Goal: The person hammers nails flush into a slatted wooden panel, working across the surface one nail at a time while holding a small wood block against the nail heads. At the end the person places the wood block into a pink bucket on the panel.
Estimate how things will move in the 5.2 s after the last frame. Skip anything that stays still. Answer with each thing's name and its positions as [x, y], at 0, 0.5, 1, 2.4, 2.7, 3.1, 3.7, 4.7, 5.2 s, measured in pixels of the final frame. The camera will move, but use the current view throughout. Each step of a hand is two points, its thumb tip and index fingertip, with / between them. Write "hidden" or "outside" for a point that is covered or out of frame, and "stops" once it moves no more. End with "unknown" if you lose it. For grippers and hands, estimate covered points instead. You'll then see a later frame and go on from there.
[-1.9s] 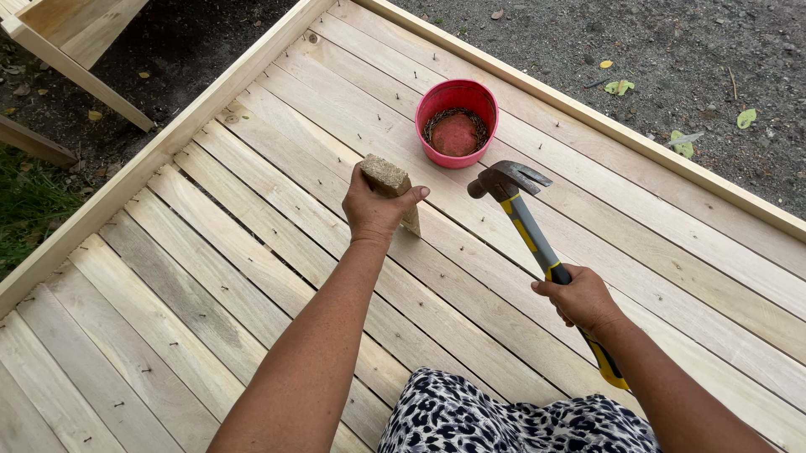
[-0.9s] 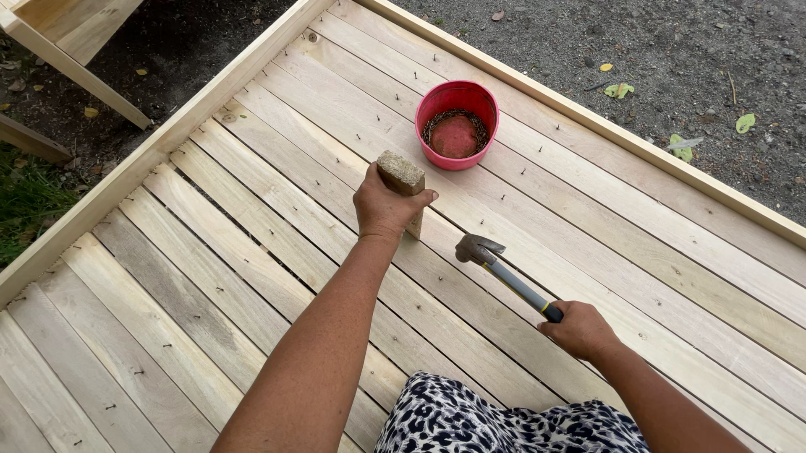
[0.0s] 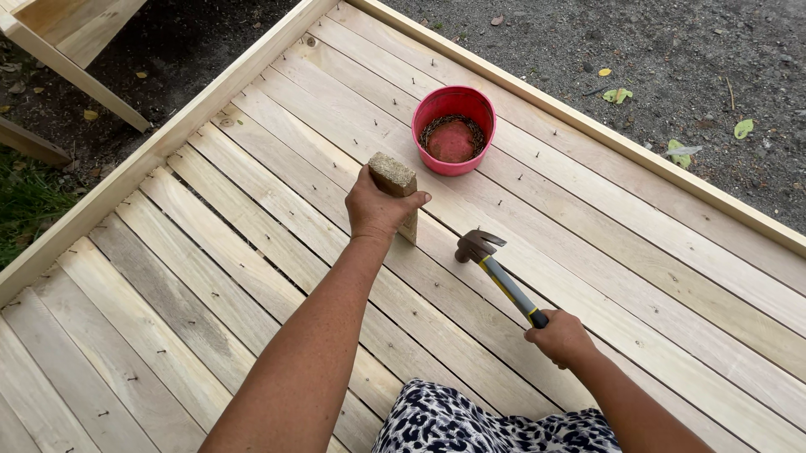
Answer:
yellow and gray claw hammer: [510, 288] [514, 293] [571, 268] [529, 246] [560, 219] [625, 126] [550, 171] [560, 162] [577, 140]
wedge-shaped wood block: [395, 190] [389, 183] [427, 159] [493, 115] [483, 117] [486, 118] [472, 132] [459, 139] [454, 148]
left hand: [431, 195]/[386, 169] [425, 178]/[378, 159] [467, 158]/[419, 138] [531, 134]/[476, 104] [513, 131]/[470, 95] [506, 142]/[469, 98] [493, 151]/[451, 111] [482, 161]/[442, 122] [478, 169]/[440, 131]
right hand: [526, 334]/[538, 338] [531, 339]/[541, 341] [561, 309]/[573, 320] [524, 291]/[534, 298] [539, 256]/[550, 265] [565, 178]/[580, 194] [531, 221]/[552, 239] [529, 227]/[547, 245] [543, 206]/[560, 226]

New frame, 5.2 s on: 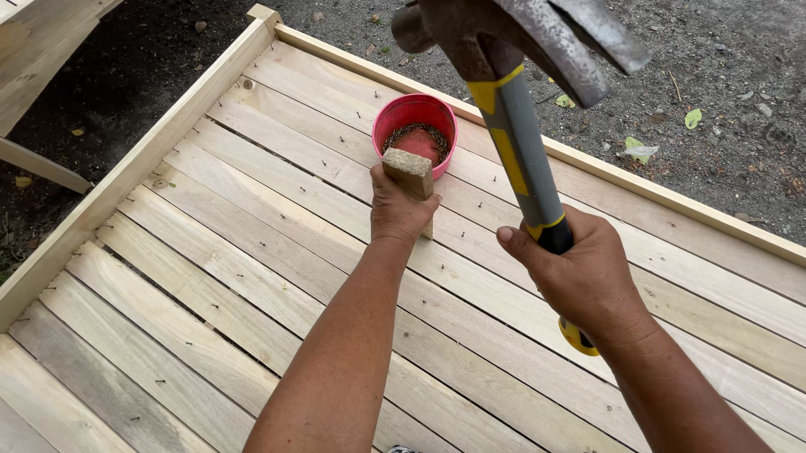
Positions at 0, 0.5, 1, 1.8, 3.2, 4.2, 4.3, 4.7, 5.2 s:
yellow and gray claw hammer: [529, 170] [490, 236] [495, 219] [553, 159] [519, 250] [496, 298] [499, 296] [502, 299] [514, 293]
left hand: [438, 198]/[393, 164] [439, 205]/[396, 176] [442, 205]/[400, 178] [454, 192]/[409, 161] [450, 201]/[413, 172] stops
right hand: [504, 243]/[526, 261] [491, 290]/[513, 309] [503, 275]/[521, 288] [520, 229]/[549, 248] [508, 299]/[531, 318] [516, 345]/[525, 350] [511, 341]/[524, 351] [511, 341]/[525, 351] [525, 343]/[541, 354]

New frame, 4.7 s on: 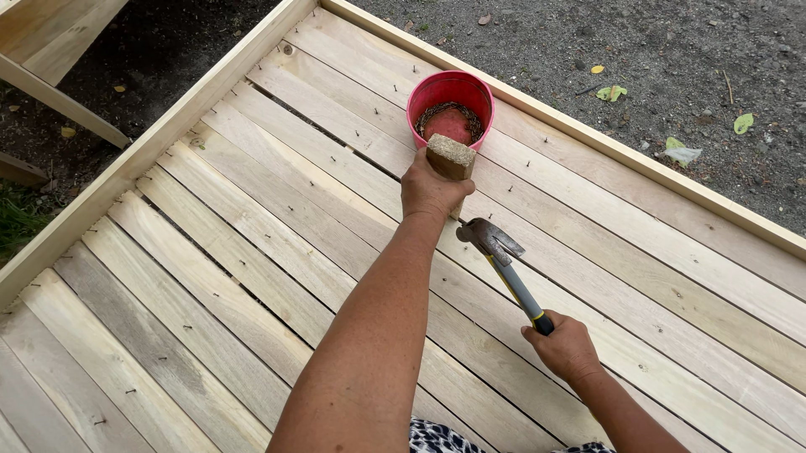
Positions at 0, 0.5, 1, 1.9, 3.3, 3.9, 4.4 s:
yellow and gray claw hammer: [519, 288] [531, 283] [535, 294] [528, 272] [533, 259] [525, 261] [559, 249]
wedge-shaped wood block: [450, 164] [447, 164] [507, 200] [460, 150] [424, 164] [466, 124] [437, 152]
left hand: [474, 185]/[439, 152] [475, 186]/[439, 149] [536, 215]/[517, 180] [487, 167]/[452, 136] [441, 136]/[403, 113] [498, 132]/[452, 85] [471, 160]/[428, 112]
right hand: [524, 330]/[536, 342] [537, 334]/[552, 346] [534, 330]/[546, 338] [534, 324]/[550, 329] [546, 312]/[560, 314] [530, 312]/[548, 318] [541, 291]/[559, 302]

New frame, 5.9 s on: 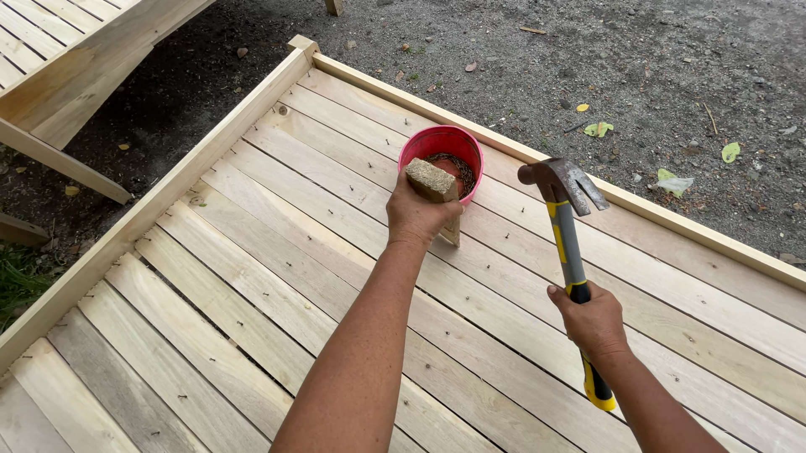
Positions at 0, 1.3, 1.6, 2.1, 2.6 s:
yellow and gray claw hammer: [572, 258] [543, 292] [563, 295] [554, 306] [523, 315]
wedge-shaped wood block: [436, 194] [460, 187] [501, 196] [396, 255] [396, 256]
left hand: [467, 207]/[419, 162] [488, 208]/[444, 157] [505, 224]/[489, 174] [454, 275]/[450, 240] [463, 289]/[459, 249]
right hand: [549, 295]/[563, 315] [534, 325]/[549, 340] [541, 327]/[558, 344] [536, 339]/[550, 353] [499, 316]/[506, 331]

